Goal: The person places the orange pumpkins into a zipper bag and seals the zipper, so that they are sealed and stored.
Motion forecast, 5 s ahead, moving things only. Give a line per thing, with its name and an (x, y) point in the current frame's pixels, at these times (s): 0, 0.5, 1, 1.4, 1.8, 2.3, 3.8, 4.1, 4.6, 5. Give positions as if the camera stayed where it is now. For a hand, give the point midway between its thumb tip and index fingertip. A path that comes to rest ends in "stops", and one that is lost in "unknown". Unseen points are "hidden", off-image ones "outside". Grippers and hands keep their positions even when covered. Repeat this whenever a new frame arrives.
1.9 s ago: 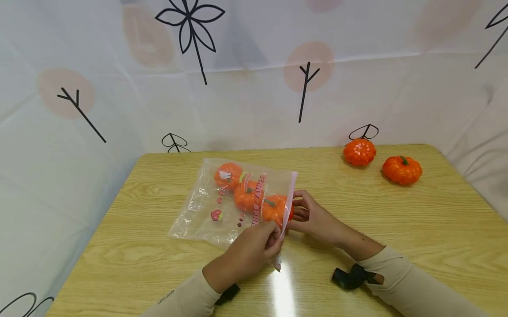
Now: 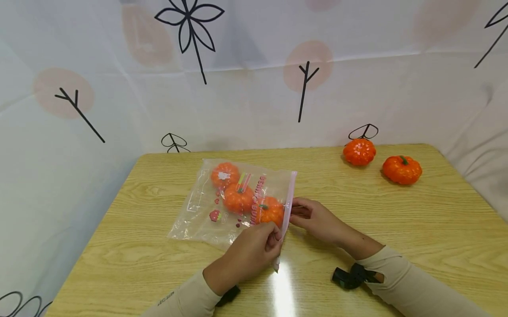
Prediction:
right hand: (292, 212) (298, 205) (307, 197) (321, 184) (338, 171) (347, 162) (360, 154) (362, 153) (362, 154) (360, 156)

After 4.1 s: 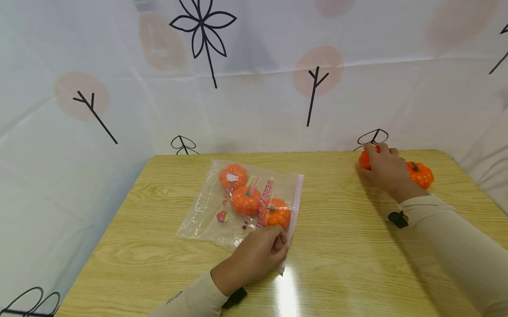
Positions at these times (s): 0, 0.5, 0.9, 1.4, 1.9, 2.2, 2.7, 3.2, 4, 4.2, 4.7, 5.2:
small orange pumpkin: (370, 158) (369, 162) (366, 165) (355, 178) (345, 190) (338, 198) (327, 209) (318, 211) (307, 214) (306, 214) (302, 208) (297, 204)
right hand: (371, 158) (371, 159) (368, 161) (362, 171) (354, 183) (347, 190) (335, 201) (328, 205) (318, 212) (317, 211) (313, 207) (311, 203)

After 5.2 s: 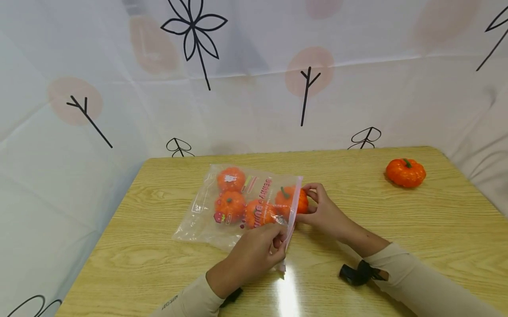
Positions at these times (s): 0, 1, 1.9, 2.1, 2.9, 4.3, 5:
small orange pumpkin: (291, 203) (286, 200) (280, 199) (277, 198) (272, 194) stops
right hand: (306, 202) (304, 200) (300, 200) (299, 200) (297, 202) (394, 160) (411, 162)

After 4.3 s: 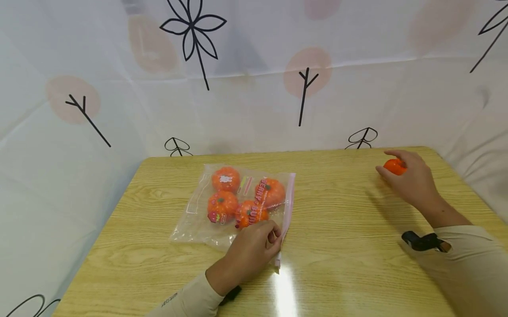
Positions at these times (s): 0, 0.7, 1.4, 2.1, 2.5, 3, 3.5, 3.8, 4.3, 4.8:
small orange pumpkin: (398, 169) (399, 172) (394, 172) (362, 178) (337, 187) (318, 201) (299, 212) (294, 214) (289, 211) (289, 213)
right hand: (390, 160) (406, 162) (402, 168) (366, 175) (344, 186) (324, 202) (306, 214) (300, 214) stops

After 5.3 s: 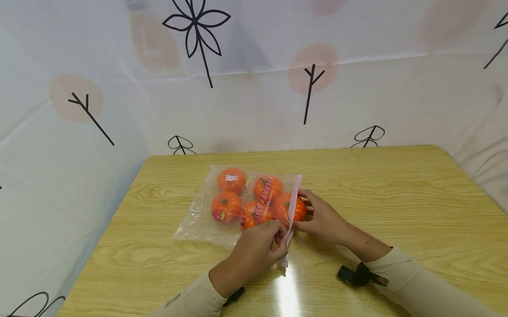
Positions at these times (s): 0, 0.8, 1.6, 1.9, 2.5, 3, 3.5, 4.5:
small orange pumpkin: (257, 216) (257, 216) (257, 216) (257, 216) (257, 216) (257, 216) (242, 220) (242, 217)
small orange pumpkin: (268, 190) (268, 190) (268, 190) (268, 190) (268, 190) (268, 190) (262, 186) (257, 183)
small orange pumpkin: (289, 210) (285, 206) (281, 206) (279, 207) (275, 209) (271, 210) (271, 207) (271, 203)
right hand: (299, 208) (300, 204) (301, 209) (300, 211) (300, 212) (296, 214) (301, 206) (302, 249)

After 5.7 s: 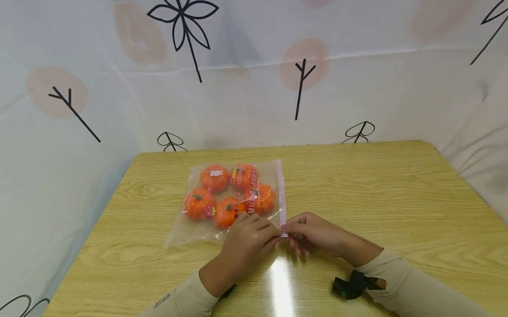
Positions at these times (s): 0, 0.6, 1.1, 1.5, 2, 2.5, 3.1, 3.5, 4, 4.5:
clear zipper bag with pink seal: (230, 203) (230, 203) (230, 202) (231, 204) (234, 205) (236, 206) stops
small orange pumpkin: (230, 213) (230, 213) (230, 213) (231, 215) (235, 217) (237, 218) (238, 219) stops
small orange pumpkin: (245, 178) (245, 178) (245, 178) (246, 179) (249, 180) (251, 180) (253, 182) (255, 182) stops
left hand: (288, 237) (287, 236) (287, 236) (288, 239) (292, 243) (294, 247) (295, 255) (297, 257) (296, 260) (296, 262)
right hand: (292, 238) (292, 236) (291, 233) (294, 227) (295, 218) (295, 211) (295, 205) (296, 200) (296, 192) (296, 186)

